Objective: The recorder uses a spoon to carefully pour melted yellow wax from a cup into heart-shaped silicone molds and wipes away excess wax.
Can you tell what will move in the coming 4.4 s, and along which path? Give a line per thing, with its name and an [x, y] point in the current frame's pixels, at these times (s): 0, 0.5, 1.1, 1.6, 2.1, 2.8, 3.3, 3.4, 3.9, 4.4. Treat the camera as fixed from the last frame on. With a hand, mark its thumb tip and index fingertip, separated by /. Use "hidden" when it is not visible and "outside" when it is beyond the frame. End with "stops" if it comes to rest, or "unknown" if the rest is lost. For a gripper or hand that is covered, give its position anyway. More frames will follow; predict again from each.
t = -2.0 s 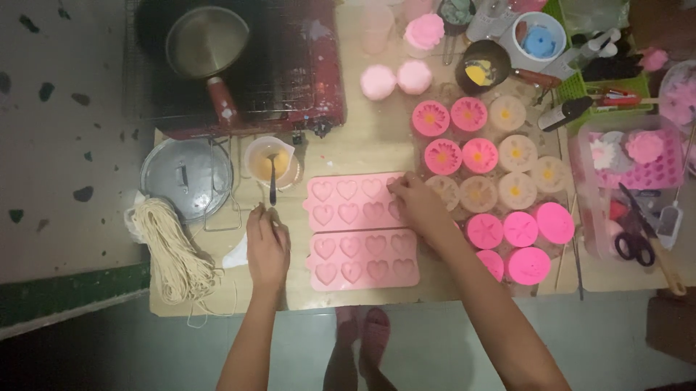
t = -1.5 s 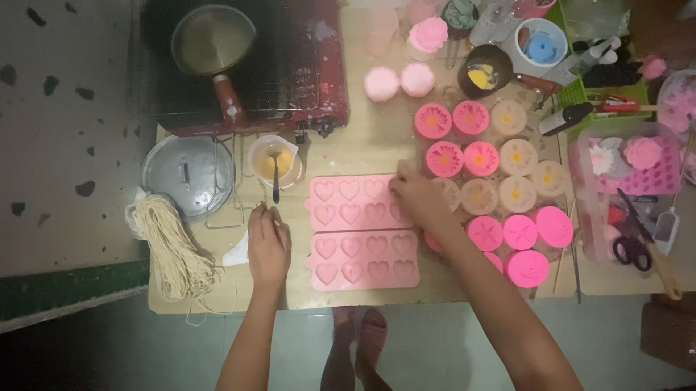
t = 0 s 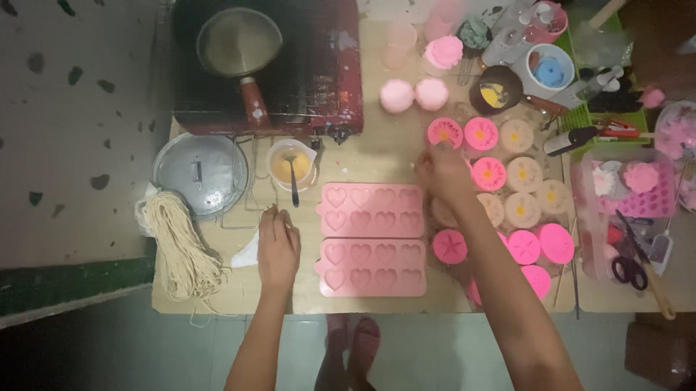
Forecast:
long-handled metal spoon: [294, 181] [294, 181] [312, 166] [335, 165] [409, 185] [449, 207] [444, 195] [418, 179] [312, 163] [337, 168]
right hand: [419, 168]/[421, 160] [346, 207]/[351, 184] [335, 159]/[331, 160] [385, 148]/[371, 158] [462, 180]/[446, 186] [483, 225]/[473, 221] [487, 208]/[474, 206] [467, 191]/[456, 189] [337, 178]/[328, 171] [384, 155]/[370, 162]

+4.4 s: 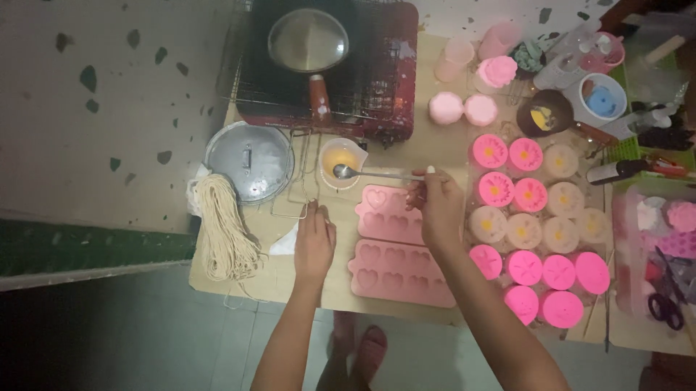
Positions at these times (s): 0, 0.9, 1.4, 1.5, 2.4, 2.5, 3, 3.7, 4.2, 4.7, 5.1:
long-handled metal spoon: [382, 176] [409, 227] [415, 204] [398, 171] [378, 172] [383, 174] [423, 214] [425, 241] [378, 163] [369, 172] [397, 182]
right hand: [432, 170]/[416, 174] [445, 239]/[437, 236] [466, 209]/[450, 210] [449, 182]/[434, 181] [428, 164]/[413, 170] [434, 166]/[421, 171] [474, 212]/[461, 215] [455, 275]/[449, 268] [426, 178]/[416, 174] [414, 165]/[400, 170] [450, 177]/[437, 181]

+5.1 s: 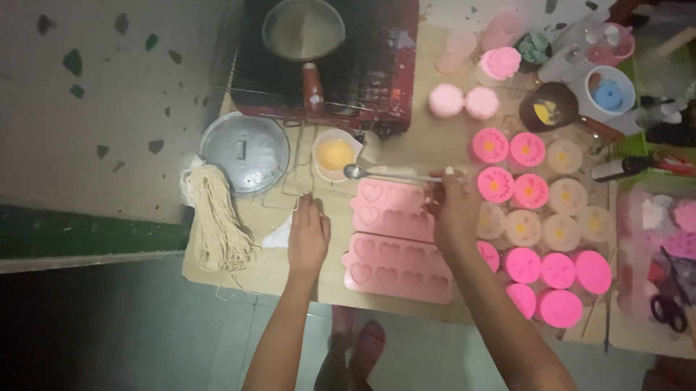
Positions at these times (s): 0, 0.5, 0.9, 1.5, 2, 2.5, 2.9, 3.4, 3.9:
long-handled metal spoon: [394, 176] [457, 232] [452, 241] [427, 184] [351, 158] [382, 163] [444, 199] [490, 241] [475, 249]
right hand: [448, 171]/[434, 176] [508, 237]/[492, 237] [488, 264]/[478, 260] [485, 199]/[474, 198] [375, 161]/[370, 162] [435, 156]/[420, 161] [499, 201]/[485, 204] [542, 250]/[527, 249] [502, 285]/[502, 278]

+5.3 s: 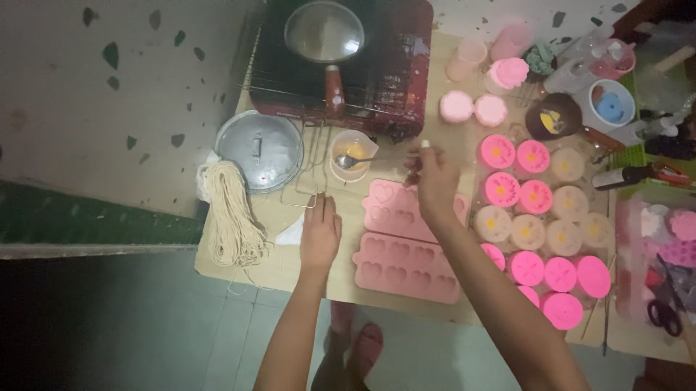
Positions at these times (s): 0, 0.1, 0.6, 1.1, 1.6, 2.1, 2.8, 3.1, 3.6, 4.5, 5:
long-handled metal spoon: [381, 157] [383, 161] [410, 182] [414, 237] [404, 264] [409, 188] [380, 164] [398, 172] [426, 232] [430, 278] [387, 154]
right hand: [424, 144]/[410, 153] [435, 148]/[421, 153] [463, 172]/[449, 176] [458, 228]/[446, 234] [431, 286]/[426, 278] [463, 197]/[455, 198] [429, 160]/[415, 163] [448, 169]/[435, 172] [475, 235]/[468, 235] [451, 313]/[449, 309] [422, 169]/[415, 162]

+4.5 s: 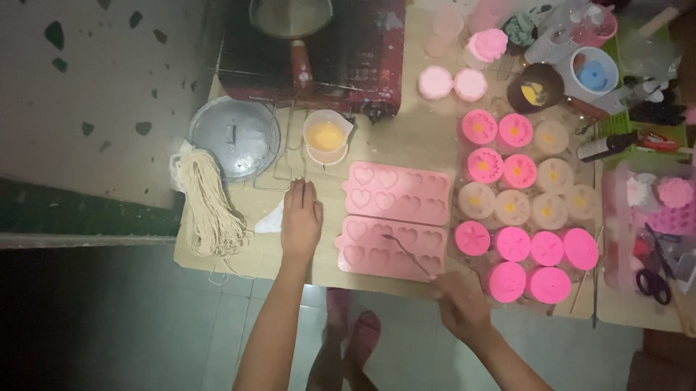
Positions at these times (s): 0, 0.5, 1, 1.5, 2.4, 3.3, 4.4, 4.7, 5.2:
long-handled metal spoon: [412, 258] [359, 133] [358, 141] [418, 219] [418, 234] [338, 136] [415, 184] [442, 234] [449, 260]
right hand: [435, 292]/[432, 287] [396, 146]/[390, 140] [407, 131]/[394, 135] [470, 212]/[461, 223] [467, 240]/[452, 241] [347, 133]/[348, 127] [470, 178]/[459, 181] [495, 233]/[483, 237] [488, 283]/[478, 279]

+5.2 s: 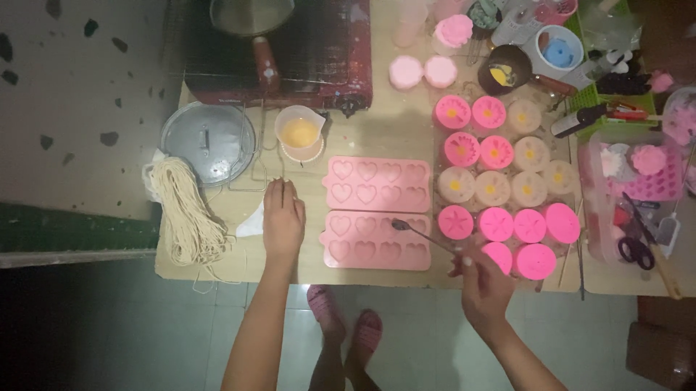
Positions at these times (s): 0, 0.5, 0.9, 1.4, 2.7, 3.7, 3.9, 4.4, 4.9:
long-handled metal spoon: [431, 240] [424, 234] [323, 119] [325, 127] [452, 236] [374, 148] [320, 127] [334, 130] [369, 179]
right hand: [470, 258]/[460, 255] [461, 261]/[453, 256] [360, 129]/[355, 126] [364, 105]/[355, 114] [500, 235]/[489, 236] [428, 155]/[416, 152] [342, 141]/[337, 130] [381, 110]/[372, 117] [424, 160]/[415, 167]

